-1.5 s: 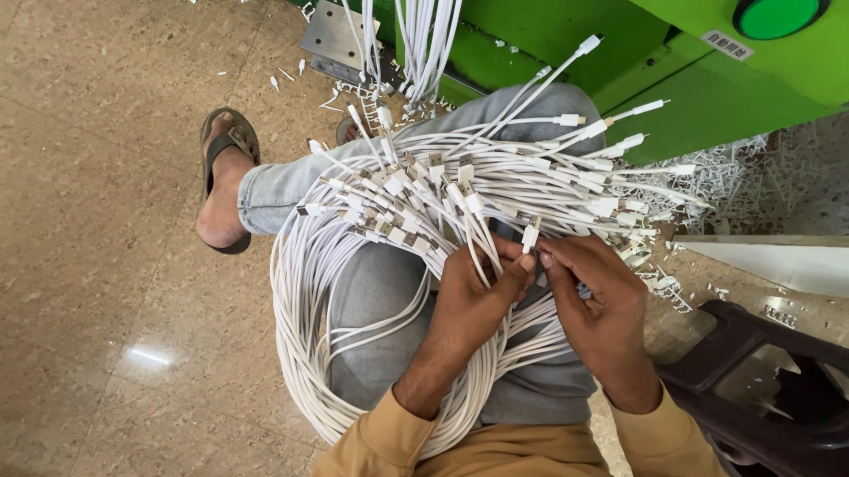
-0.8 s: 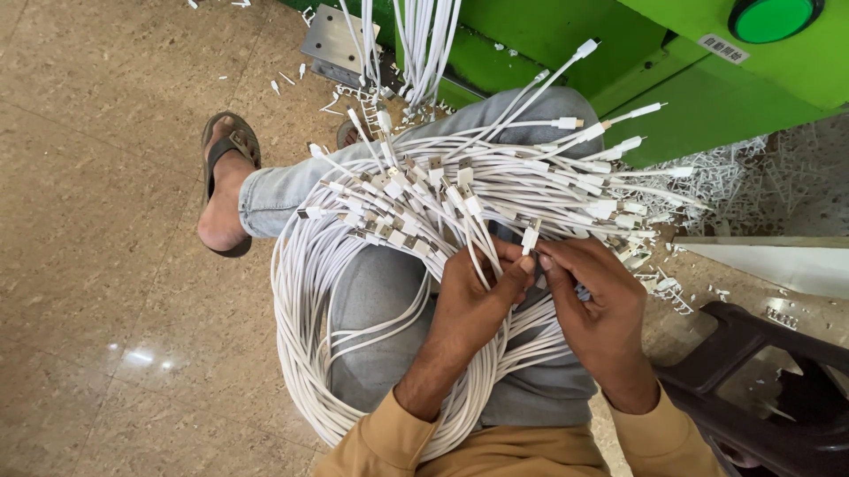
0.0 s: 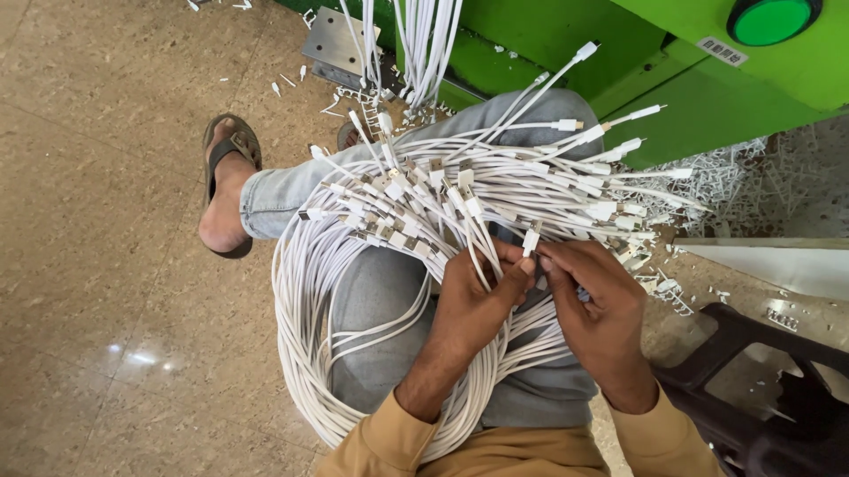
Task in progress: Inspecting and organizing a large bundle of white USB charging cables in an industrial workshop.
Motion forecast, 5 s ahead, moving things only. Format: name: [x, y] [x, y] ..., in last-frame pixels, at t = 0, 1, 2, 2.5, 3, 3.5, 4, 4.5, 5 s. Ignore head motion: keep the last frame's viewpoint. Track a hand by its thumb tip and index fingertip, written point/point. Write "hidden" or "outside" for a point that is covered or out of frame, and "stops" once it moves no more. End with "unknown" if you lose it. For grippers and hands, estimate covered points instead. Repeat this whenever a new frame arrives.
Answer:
white USB cable: [531, 241] [534, 245] [532, 245] [533, 243] [533, 243] [532, 242] [533, 243] [538, 245] [552, 266]
bunch of white USB cables: [479, 256] [482, 257] [483, 256] [483, 255] [483, 254] [484, 254] [483, 255] [485, 254] [501, 262]
left hand: [531, 263]/[530, 265] [535, 266]/[531, 269] [534, 271]/[535, 266] [532, 273]/[531, 267] [534, 273]/[532, 268] [532, 274]/[531, 268] [533, 271]/[531, 266] [533, 275]/[530, 269] [553, 284]/[552, 271]
right hand: [549, 265]/[543, 240] [553, 272]/[545, 250] [548, 276]/[544, 245] [544, 277]/[542, 247] [544, 274]/[541, 245] [546, 275]/[543, 241] [548, 273]/[543, 245] [550, 279]/[542, 257] [565, 263]/[559, 242]

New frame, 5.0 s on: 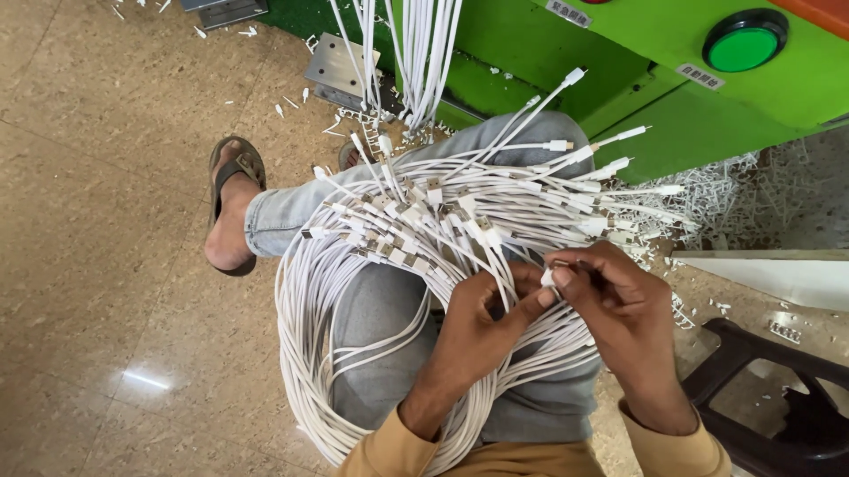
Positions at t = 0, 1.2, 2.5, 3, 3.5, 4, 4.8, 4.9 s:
left hand: [550, 296]/[549, 283] [539, 294]/[536, 279] [541, 289]/[537, 280] [543, 296]/[538, 288] [546, 296]/[539, 284] [545, 289]/[537, 275] [526, 285]/[536, 290] [519, 276]/[542, 282]
right hand: [560, 275]/[555, 255] [572, 288]/[563, 268] [572, 284]/[569, 263] [595, 312]/[583, 302] [582, 285]/[580, 272] [620, 286]/[605, 281] [556, 280]/[548, 265] [563, 275]/[561, 284]

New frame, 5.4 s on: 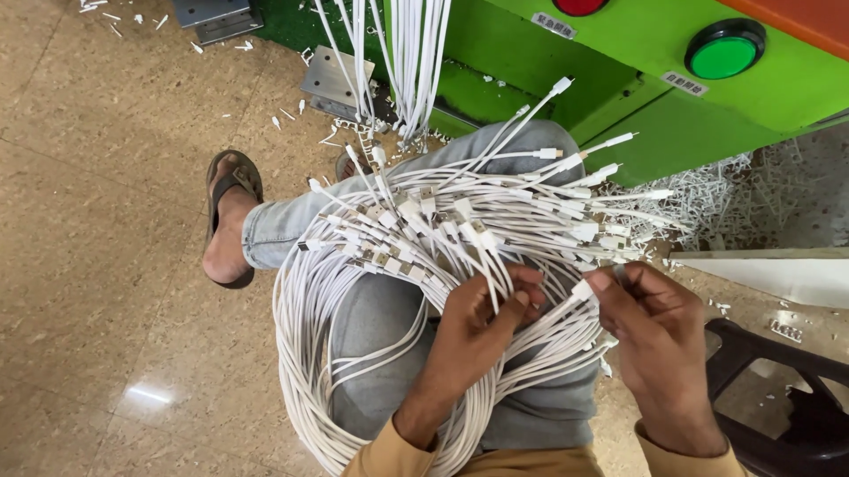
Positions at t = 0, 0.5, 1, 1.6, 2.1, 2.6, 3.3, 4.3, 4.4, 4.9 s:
white USB cable: hidden [463, 243] [514, 250] [518, 251] [516, 248] [521, 249] [522, 253] [520, 252] [521, 253] [539, 266]
bunch of white USB cables: [492, 276] [460, 265] [467, 274] [468, 273] [467, 273] [463, 273] [462, 273] [463, 274] [463, 275] [476, 280]
left hand: [521, 295]/[536, 281] [491, 265]/[508, 256] [519, 292]/[519, 273] [517, 291]/[520, 274] [515, 288]/[517, 271] [502, 281]/[513, 272] [503, 284]/[516, 272] [506, 286]/[517, 272] [506, 288]/[517, 274] [525, 298]/[530, 284]
right hand: [600, 280]/[597, 283] [645, 280]/[646, 277] [553, 292]/[543, 258] [539, 285]/[531, 251] [554, 281]/[537, 254] [539, 288]/[530, 258] [533, 288]/[528, 259] [535, 285]/[525, 259] [538, 283]/[526, 259] [573, 271]/[558, 248]

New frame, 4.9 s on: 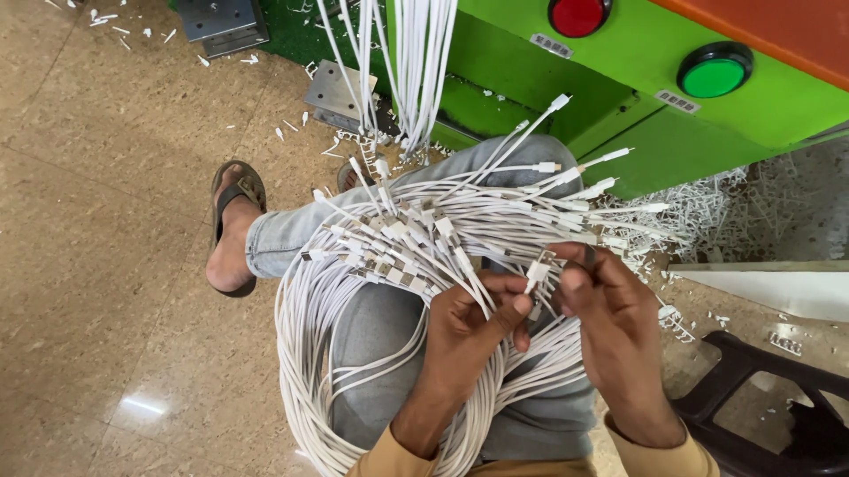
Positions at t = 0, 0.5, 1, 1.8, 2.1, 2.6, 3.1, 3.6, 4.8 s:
white USB cable: [537, 272] [561, 292] [600, 289] hidden hidden hidden hidden hidden hidden
white USB cable: hidden [497, 269] [492, 262] [545, 259] [544, 259] [537, 256] [534, 257] [534, 256] [541, 275]
bunch of white USB cables: [475, 285] [494, 287] [488, 285] [487, 284] stops
left hand: [523, 303]/[528, 289] [547, 306]/[556, 295] [530, 287]/[537, 269] [538, 299]/[540, 276] [538, 300]/[540, 281] [535, 297]/[536, 281] [534, 297]/[537, 281] [532, 294]/[534, 276] [534, 297]/[533, 293]
right hand: [570, 277]/[556, 254] [591, 286]/[573, 266] [619, 282]/[603, 275] [558, 294]/[552, 257] [554, 296]/[553, 259] [551, 291]/[546, 254] [547, 288]/[544, 253] [548, 293]/[541, 256] [576, 282]/[564, 270]

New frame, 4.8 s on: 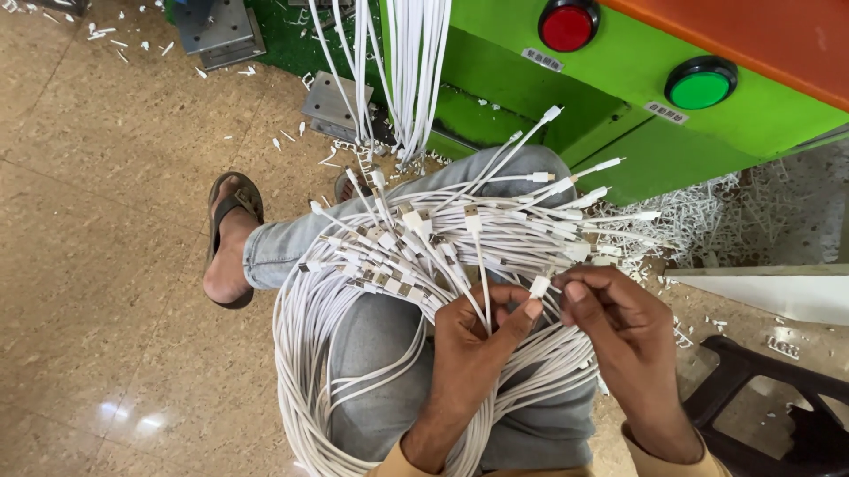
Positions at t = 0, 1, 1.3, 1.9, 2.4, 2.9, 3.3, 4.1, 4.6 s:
white USB cable: [539, 286] [551, 308] [551, 306] [550, 305] [553, 307] [557, 309] [549, 302] stops
bunch of white USB cables: [479, 295] [493, 301] [491, 302] [491, 302] [493, 303] [496, 304] [490, 302] stops
left hand: [532, 309]/[531, 305] [548, 330]/[546, 308] [547, 328]/[544, 309] [547, 325]/[545, 302] [550, 328]/[547, 304] [553, 330]/[549, 308] [547, 324]/[542, 300] stops
right hand: [574, 294]/[561, 281] [583, 312]/[568, 309] [614, 308]/[592, 306] [583, 329]/[559, 337] [585, 311]/[572, 304] [594, 313]/[577, 307] [586, 315]/[571, 298] [579, 313]/[566, 296] [573, 314]/[562, 302]

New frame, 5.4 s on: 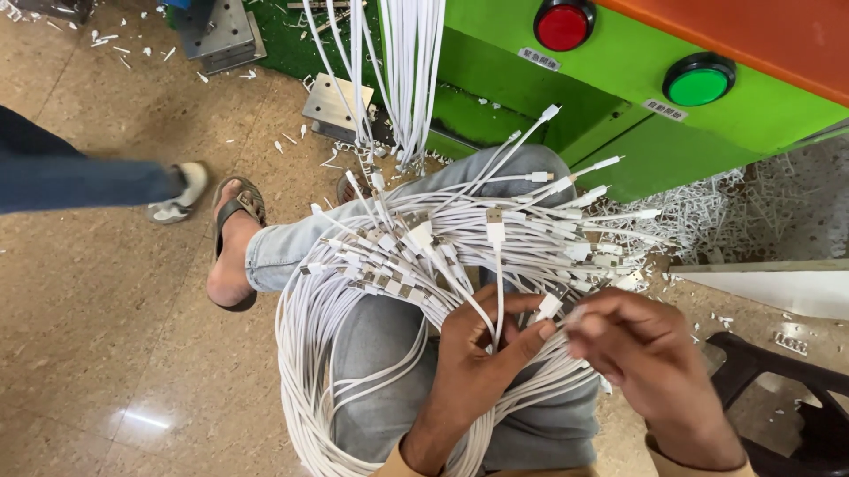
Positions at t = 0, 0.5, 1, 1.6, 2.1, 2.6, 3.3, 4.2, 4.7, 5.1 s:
white USB cable: [549, 306] [548, 303] [548, 300] [545, 299] [532, 282] stops
left hand: [548, 331]/[540, 304] [549, 327]/[544, 305] [548, 326]/[543, 307] [540, 315]/[546, 304] [527, 304]/[531, 308] stops
right hand: [595, 328]/[577, 319] [580, 314]/[566, 301] [568, 321]/[561, 307] [571, 318]/[565, 300] [552, 316]/[553, 289] [546, 310]/[547, 285] stops

